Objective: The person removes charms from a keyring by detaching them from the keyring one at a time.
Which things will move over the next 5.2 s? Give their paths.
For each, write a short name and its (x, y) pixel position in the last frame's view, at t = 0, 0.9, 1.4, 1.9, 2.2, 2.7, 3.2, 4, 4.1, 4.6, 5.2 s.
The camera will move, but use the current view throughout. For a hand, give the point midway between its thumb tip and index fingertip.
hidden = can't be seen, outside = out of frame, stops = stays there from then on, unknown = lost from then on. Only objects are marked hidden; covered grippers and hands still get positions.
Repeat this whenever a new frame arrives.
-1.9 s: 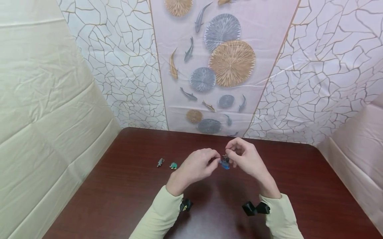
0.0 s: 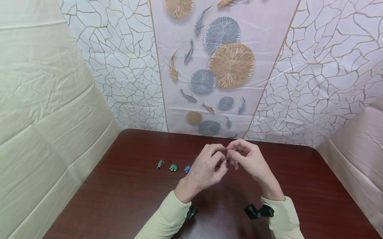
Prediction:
keyring with silver key: (227, 158) (228, 158) (225, 159) (225, 160) (226, 160) (225, 162) (226, 163) (225, 165) (224, 165) (221, 164) (222, 160)
left hand: (228, 161) (228, 159) (225, 158) (223, 158) stops
right hand: (231, 151) (232, 151) (230, 155) (231, 151) (231, 151) (229, 153) (230, 155) (229, 158) (228, 157) (226, 158) (224, 158)

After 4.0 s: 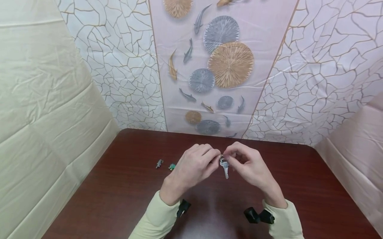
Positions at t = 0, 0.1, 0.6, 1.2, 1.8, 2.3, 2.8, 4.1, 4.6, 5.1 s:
keyring with silver key: (224, 164) (224, 164) (221, 163) (222, 159) stops

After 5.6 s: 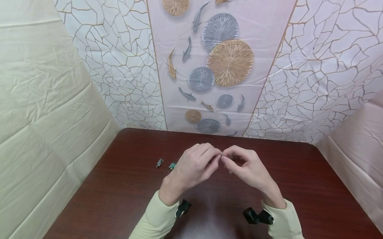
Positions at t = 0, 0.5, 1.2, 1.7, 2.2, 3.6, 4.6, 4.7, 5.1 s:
keyring with silver key: (221, 157) (222, 156) (221, 157) (220, 159) (220, 159) (221, 160) (242, 167) (244, 169) (253, 175)
left hand: (222, 155) (223, 155) (222, 155) (221, 155) (222, 155) (216, 151) (214, 157) (214, 158) (214, 163)
right hand: (226, 159) (225, 159) (226, 158) (225, 161) (226, 160) (226, 162) (248, 167) (250, 169) (260, 175)

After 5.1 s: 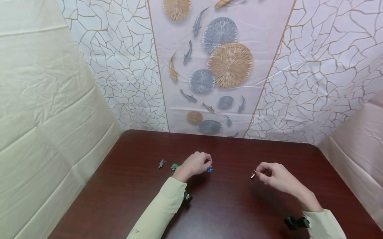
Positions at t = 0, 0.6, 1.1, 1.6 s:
keyring with silver key: (253, 175) (267, 181) (271, 182) (271, 181)
left hand: (215, 163) (216, 166) (216, 165) (206, 156)
right hand: (260, 175) (273, 180) (278, 184) (280, 189)

